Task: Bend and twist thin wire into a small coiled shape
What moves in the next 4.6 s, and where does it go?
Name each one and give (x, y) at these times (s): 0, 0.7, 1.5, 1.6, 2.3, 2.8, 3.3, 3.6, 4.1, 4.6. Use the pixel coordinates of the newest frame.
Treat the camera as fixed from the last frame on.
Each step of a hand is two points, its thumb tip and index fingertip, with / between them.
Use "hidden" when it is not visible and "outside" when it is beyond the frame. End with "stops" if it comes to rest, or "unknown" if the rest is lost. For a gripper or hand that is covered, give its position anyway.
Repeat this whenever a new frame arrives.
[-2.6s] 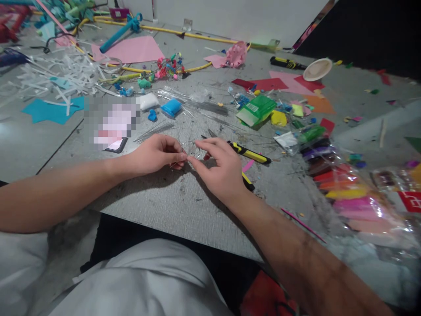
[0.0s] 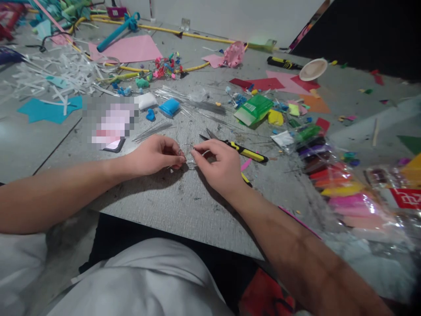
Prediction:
right hand: (192, 151)/(190, 154) (188, 152)/(192, 157) (187, 152)/(198, 159) (187, 153)/(197, 159) (194, 141)/(196, 152) (190, 143)/(195, 154) (191, 151)/(192, 150) (195, 149)/(191, 152) (194, 149)/(189, 151) (188, 149)/(192, 154)

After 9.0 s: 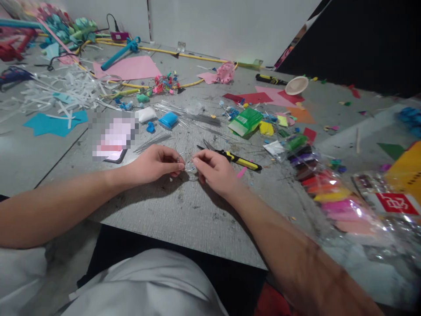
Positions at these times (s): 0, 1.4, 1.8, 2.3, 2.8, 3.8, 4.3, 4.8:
thin silver coiled wire: (188, 165) (188, 164) (187, 163) (188, 164) (186, 163) (188, 167) (180, 161) (176, 154)
left hand: (190, 170)/(183, 169) (189, 168)/(183, 168) (188, 169)/(181, 171) (188, 169)/(181, 169) (188, 167)/(178, 170) (188, 169)/(180, 168) (191, 166)/(180, 165) (187, 158)/(166, 152)
right hand: (185, 162)/(192, 163) (193, 158)/(193, 160) (189, 160)/(188, 161) (183, 158)/(191, 162) (186, 161)/(191, 160) (190, 159)/(194, 164) (197, 169)/(205, 153) (234, 168)/(231, 163)

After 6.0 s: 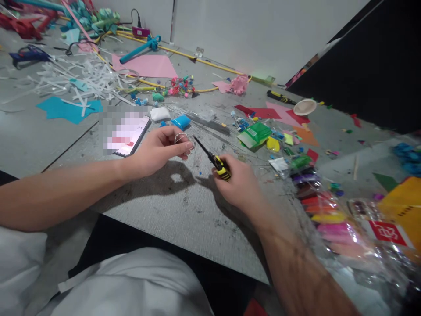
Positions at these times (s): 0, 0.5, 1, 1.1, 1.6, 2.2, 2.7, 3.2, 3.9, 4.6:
yellow and black snips: (220, 167) (218, 167) (216, 168) (215, 168) (213, 169) (213, 168) (215, 170) (214, 171) (214, 165) (221, 156)
left hand: (198, 147)/(183, 146) (196, 146)/(188, 148) (196, 146)/(186, 152) (196, 146)/(186, 152) (195, 145)/(184, 153) (195, 144)/(184, 153) (196, 146)/(184, 154) (196, 144)/(183, 155) (200, 150)/(185, 154) (199, 149)/(188, 154)

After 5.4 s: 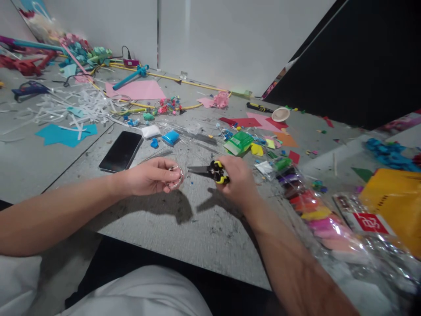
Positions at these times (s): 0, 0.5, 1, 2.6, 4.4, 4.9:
thin silver coiled wire: (176, 176) (171, 185) (169, 192) (166, 189) (178, 173) (179, 171)
yellow and black snips: (218, 173) (211, 179) (210, 185) (210, 184) (212, 173) (212, 173)
left hand: (186, 176)/(174, 182) (181, 187)/(166, 194) (180, 196)/(168, 198) (174, 183)/(178, 186) (186, 170)/(177, 166) (185, 168)/(174, 164)
right hand: (216, 174)/(210, 162) (214, 178)/(204, 169) (212, 181)/(203, 173) (213, 182)/(206, 176) unknown

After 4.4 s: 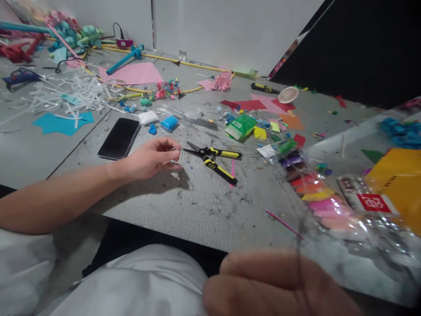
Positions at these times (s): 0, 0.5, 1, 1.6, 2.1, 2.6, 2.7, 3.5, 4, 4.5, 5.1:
thin silver coiled wire: (175, 157) (175, 155) (175, 157) (185, 159) (185, 162) (185, 164) (185, 166) (185, 165) stops
left hand: (182, 153)/(174, 150) (181, 150)/(171, 148) (182, 152)/(172, 149) (185, 158)/(173, 155) (187, 161)/(181, 158) (188, 169)/(179, 163) (188, 170)/(179, 164) (185, 167)/(175, 161) (187, 165)/(174, 158) (188, 167)/(175, 161) (184, 167)/(178, 163)

